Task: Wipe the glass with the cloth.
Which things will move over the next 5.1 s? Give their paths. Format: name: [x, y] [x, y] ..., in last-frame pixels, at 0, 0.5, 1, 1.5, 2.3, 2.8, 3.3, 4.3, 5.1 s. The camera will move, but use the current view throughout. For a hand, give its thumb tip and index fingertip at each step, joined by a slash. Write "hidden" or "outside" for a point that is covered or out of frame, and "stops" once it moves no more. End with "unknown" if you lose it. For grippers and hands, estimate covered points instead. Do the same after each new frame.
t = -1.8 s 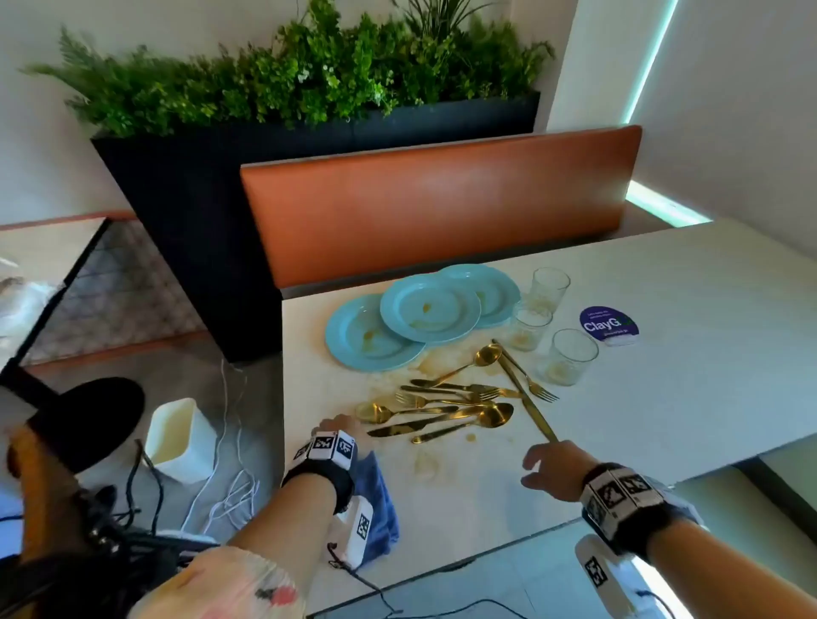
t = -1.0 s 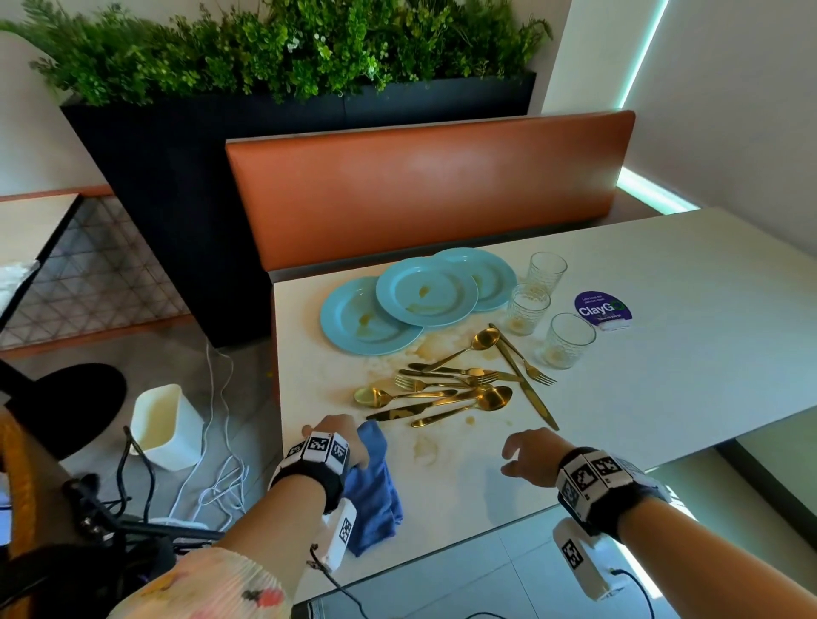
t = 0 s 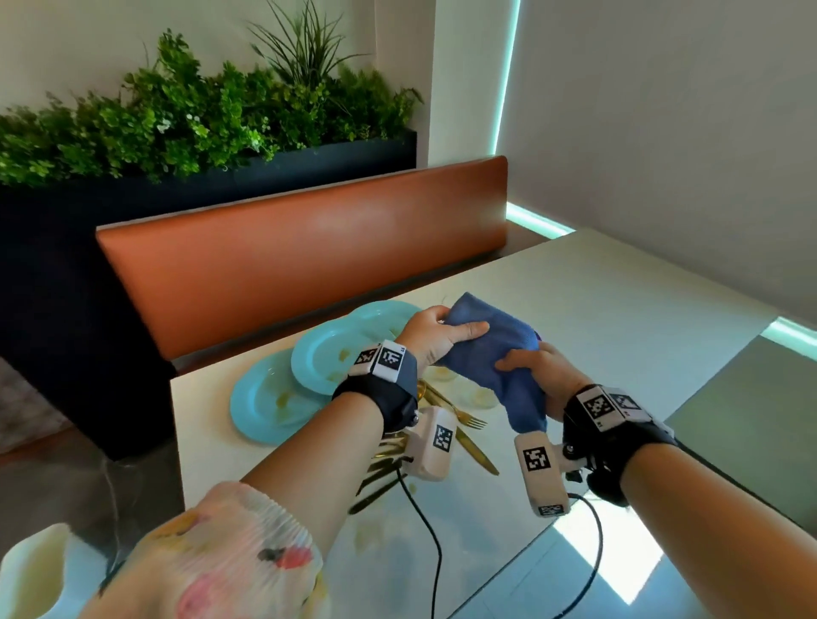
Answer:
blue cloth: [498, 351] [556, 334] [542, 346] [539, 313] [538, 407] [490, 415] [463, 420] [386, 354] [377, 382]
clear drinking glass: [488, 378] [488, 378] [488, 375] [517, 354] [513, 375] [489, 397] [469, 400] [244, 443] [231, 457]
left hand: [486, 325]/[468, 324] [487, 364]/[451, 348] [512, 391]/[461, 365] [537, 372]/[502, 334] [522, 410]/[517, 343] [497, 426]/[499, 358] [475, 431]/[477, 363] [276, 443]/[227, 429] [268, 451]/[173, 455]
right hand: [491, 367]/[491, 355] [545, 316]/[548, 317] [538, 331]/[537, 330] [545, 321]/[539, 321] [523, 413]/[521, 407] [496, 425]/[503, 429] [482, 435]/[479, 438] [398, 355]/[396, 349] [386, 384]/[383, 378]

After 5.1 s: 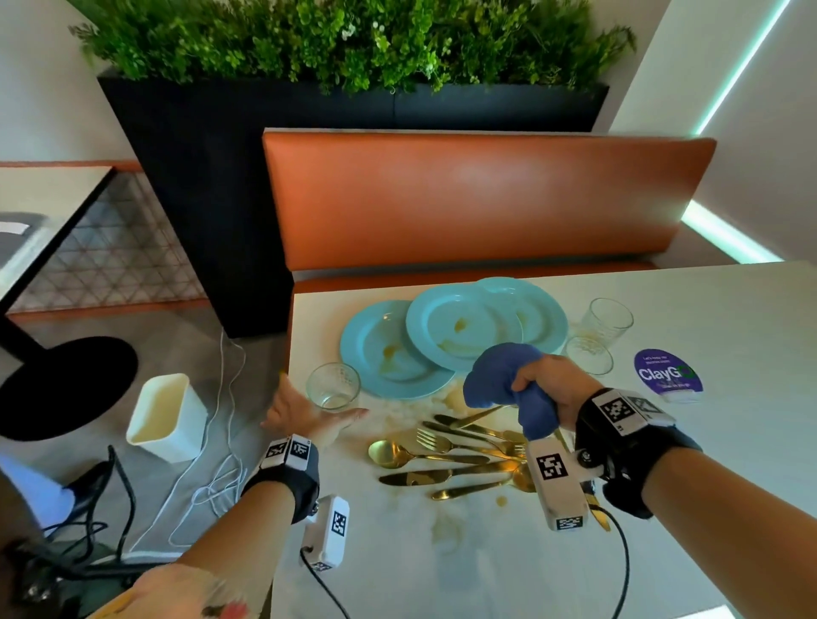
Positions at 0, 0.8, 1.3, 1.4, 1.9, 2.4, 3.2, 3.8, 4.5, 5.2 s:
blue cloth: [508, 382] [669, 356] [671, 356] [672, 351] [673, 337] [669, 372] [660, 448] [643, 464] [554, 384] [499, 412]
clear drinking glass: [587, 359] [587, 359] [589, 362] [605, 357] [660, 339] [659, 384] [631, 401] [615, 414] [441, 449] [332, 462]
left hand: [370, 406]/[285, 373] [606, 393]/[550, 332] [613, 380]/[571, 346] [633, 376]/[588, 346] [675, 369]/[658, 308] [659, 426]/[672, 342] [623, 444]/[637, 374] [616, 453]/[626, 386] [464, 495]/[431, 413] [361, 490]/[318, 441]
right hand: [518, 388]/[516, 379] [668, 348]/[664, 351] [664, 346]/[665, 347] [667, 339]/[666, 335] [669, 375]/[669, 360] [663, 425]/[644, 415] [630, 445]/[638, 443] [615, 459]/[620, 459] [577, 398]/[572, 392] [487, 387]/[498, 393]

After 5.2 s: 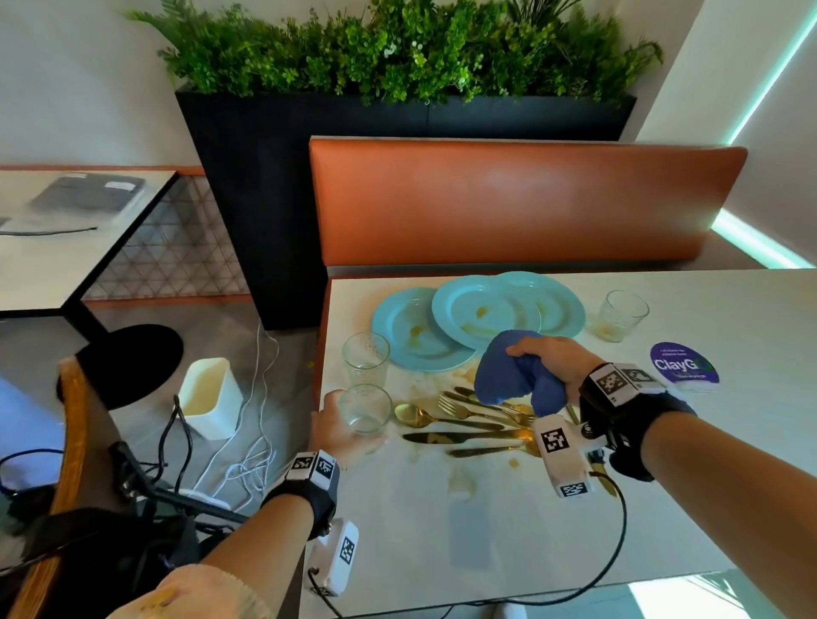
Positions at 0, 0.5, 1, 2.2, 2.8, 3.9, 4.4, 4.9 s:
blue cloth: [513, 373] [557, 376] [664, 343] [675, 312] [654, 424] [579, 490] [502, 463] [492, 441]
clear drinking glass: [620, 315] [620, 315] [620, 315] [653, 331] [639, 438] [585, 475] [455, 474] [397, 485]
left hand: [388, 438]/[351, 398] [458, 397]/[405, 328] [611, 321]/[580, 294] [671, 357]/[650, 312] [638, 477]/[656, 401] [587, 527]/[597, 437] [481, 508]/[470, 447] [417, 525]/[388, 450]
right hand: [503, 349]/[512, 357] [548, 353]/[562, 358] [661, 317]/[674, 332] [679, 346]/[659, 333] [633, 474]/[653, 487] [590, 509]/[592, 521] [540, 478]/[513, 461] [504, 443]/[514, 437]

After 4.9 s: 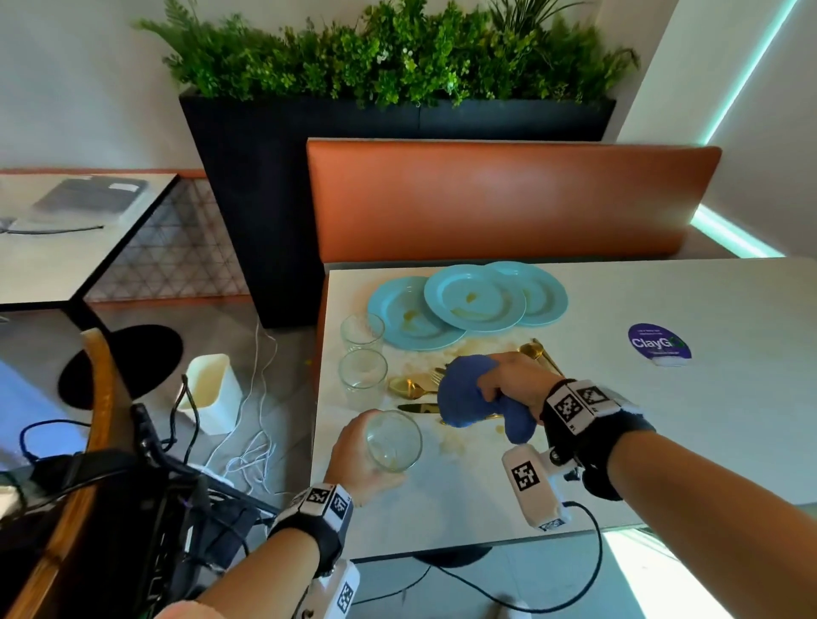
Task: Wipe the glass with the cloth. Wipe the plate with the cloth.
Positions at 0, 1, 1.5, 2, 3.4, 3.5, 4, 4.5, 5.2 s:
blue cloth: [475, 393] [538, 421] [486, 419] [499, 402] [608, 310] [602, 306] [622, 255] [685, 281] [734, 275]
clear drinking glass: [392, 442] [502, 439] [437, 427] [376, 439] hidden hidden hidden hidden hidden
light blue plate: [474, 297] [474, 297] [474, 297] [474, 297] [474, 297] [477, 297] [541, 274] [655, 284] [744, 275]
left hand: [410, 476]/[383, 413] [498, 473]/[515, 397] [463, 456]/[451, 410] [399, 467]/[368, 415] [453, 307]/[460, 317] [453, 302]/[446, 320] [506, 247]/[502, 254] [599, 233]/[597, 238] [697, 212]/[713, 221]
right hand: [486, 396]/[494, 387] [489, 454]/[483, 442] [525, 431]/[502, 428] [526, 409]/[534, 396] [603, 299]/[605, 304] [595, 297]/[601, 301] [631, 253]/[623, 245] [669, 303]/[672, 301] [738, 296]/[727, 292]

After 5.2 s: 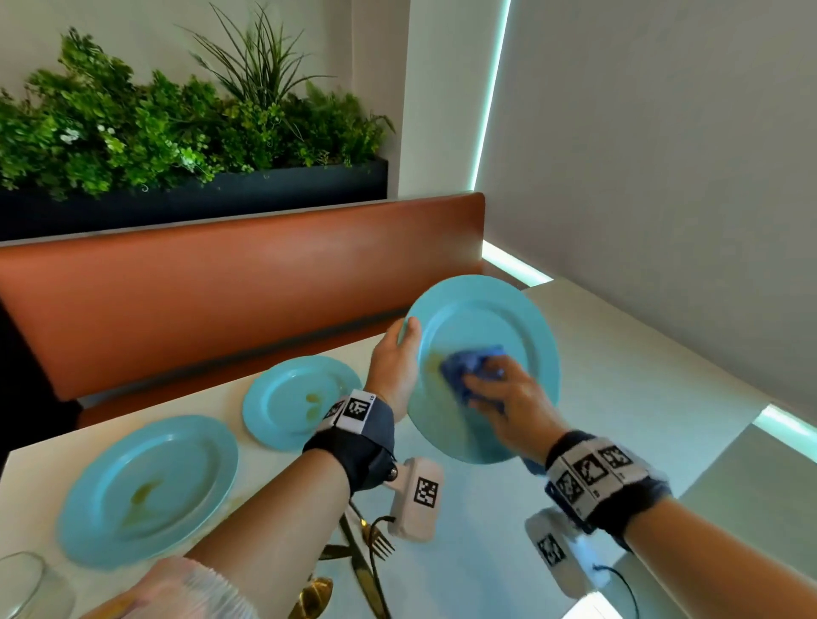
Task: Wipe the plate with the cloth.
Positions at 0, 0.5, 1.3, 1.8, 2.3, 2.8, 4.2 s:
blue cloth: [470, 373] [475, 411] [501, 316] [484, 321] [443, 401] [497, 346] [497, 419]
light blue plate: [480, 369] [470, 367] [511, 368] [513, 392] [493, 387] [503, 406] [466, 511]
left hand: [413, 316]/[431, 322] [413, 315]/[430, 316] [456, 309]/[471, 312] [455, 327]/[472, 333] [422, 328]/[439, 332] [449, 340]/[469, 348] [429, 459]/[401, 455]
right hand: [478, 398]/[470, 392] [481, 427]/[474, 434] [492, 341]/[483, 326] [481, 347]/[474, 333] [454, 434]/[430, 430] [492, 373]/[482, 349] [497, 427]/[497, 412]

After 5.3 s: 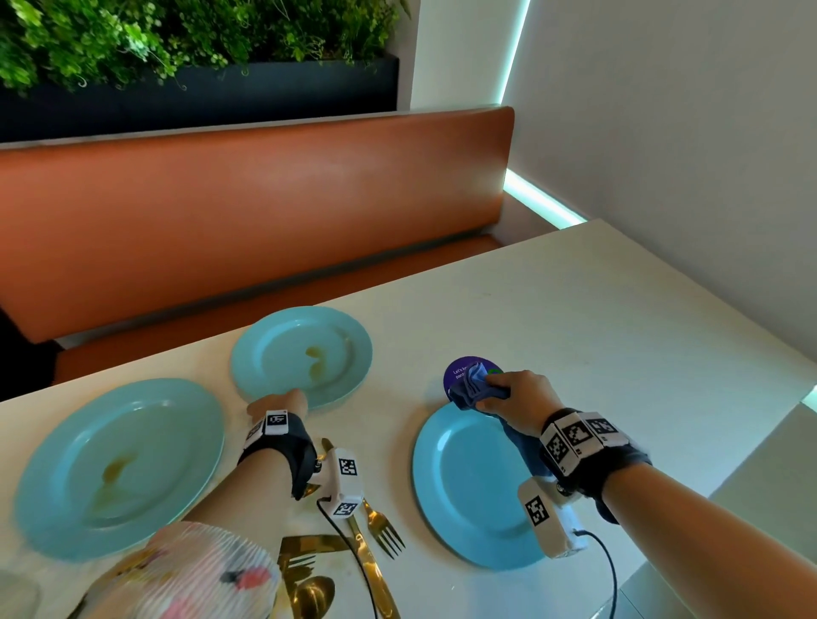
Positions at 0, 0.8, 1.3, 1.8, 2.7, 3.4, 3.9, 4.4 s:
blue cloth: [476, 389] [470, 351] [521, 396] [486, 428] [480, 483] [593, 385] [548, 342] [451, 474]
light blue plate: [301, 359] [442, 393] [503, 461] [530, 470] [524, 455] [523, 467] [545, 495] [528, 463]
left hand: [289, 400]/[285, 406] [356, 349]/[379, 352] [420, 359]/[439, 385] [444, 363]/[470, 380] [450, 344]/[471, 352] [443, 354]/[465, 369] [448, 364]/[481, 386] [435, 345]/[462, 352]
right hand: [477, 399]/[483, 376] [471, 377]/[470, 346] [511, 439]/[494, 426] [493, 473]/[464, 454] [488, 533]/[472, 535] [596, 413]/[569, 384] [531, 380]/[517, 341] [460, 517]/[423, 490]

